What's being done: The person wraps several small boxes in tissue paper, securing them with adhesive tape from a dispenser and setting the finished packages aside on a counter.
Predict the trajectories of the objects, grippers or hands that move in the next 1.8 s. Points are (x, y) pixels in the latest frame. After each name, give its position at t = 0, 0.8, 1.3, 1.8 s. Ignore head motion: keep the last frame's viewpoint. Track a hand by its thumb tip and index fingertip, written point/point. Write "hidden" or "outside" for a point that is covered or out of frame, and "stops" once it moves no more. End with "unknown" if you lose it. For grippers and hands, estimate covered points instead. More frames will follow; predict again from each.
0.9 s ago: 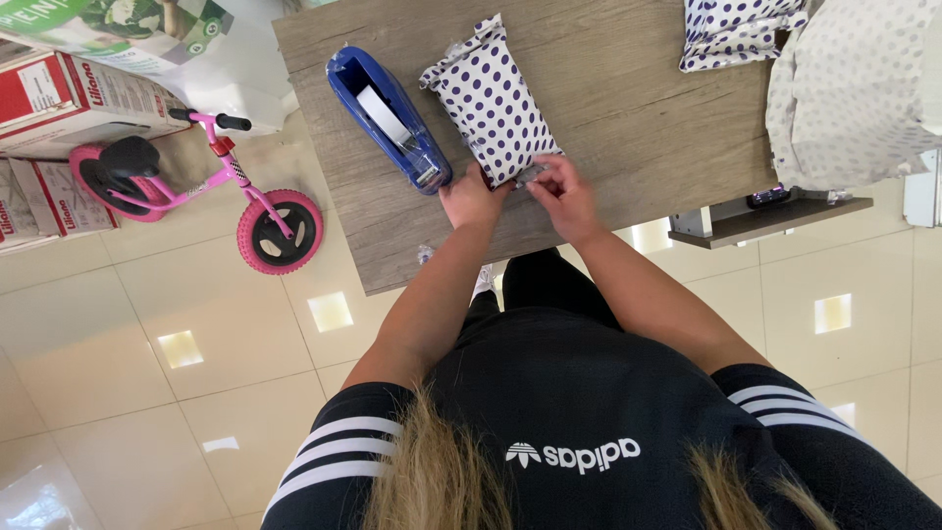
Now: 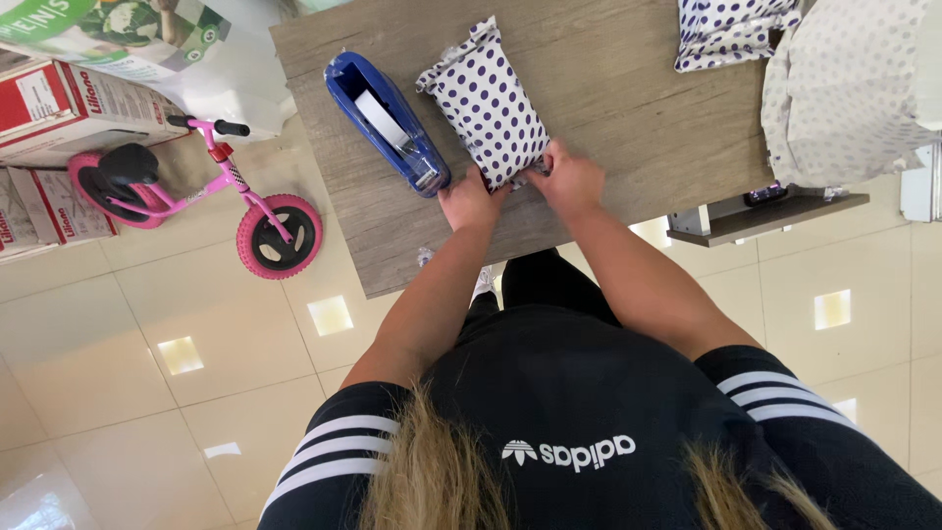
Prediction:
polka-dot wrapped package: (487, 106) (515, 159) (731, 143) outside
left hand: (511, 186)/(482, 181) (509, 238)/(489, 212) (463, 247)/(468, 242) (478, 213)/(483, 207)
right hand: (526, 170)/(551, 165) (540, 179)/(551, 172) (756, 193)/(739, 190) outside

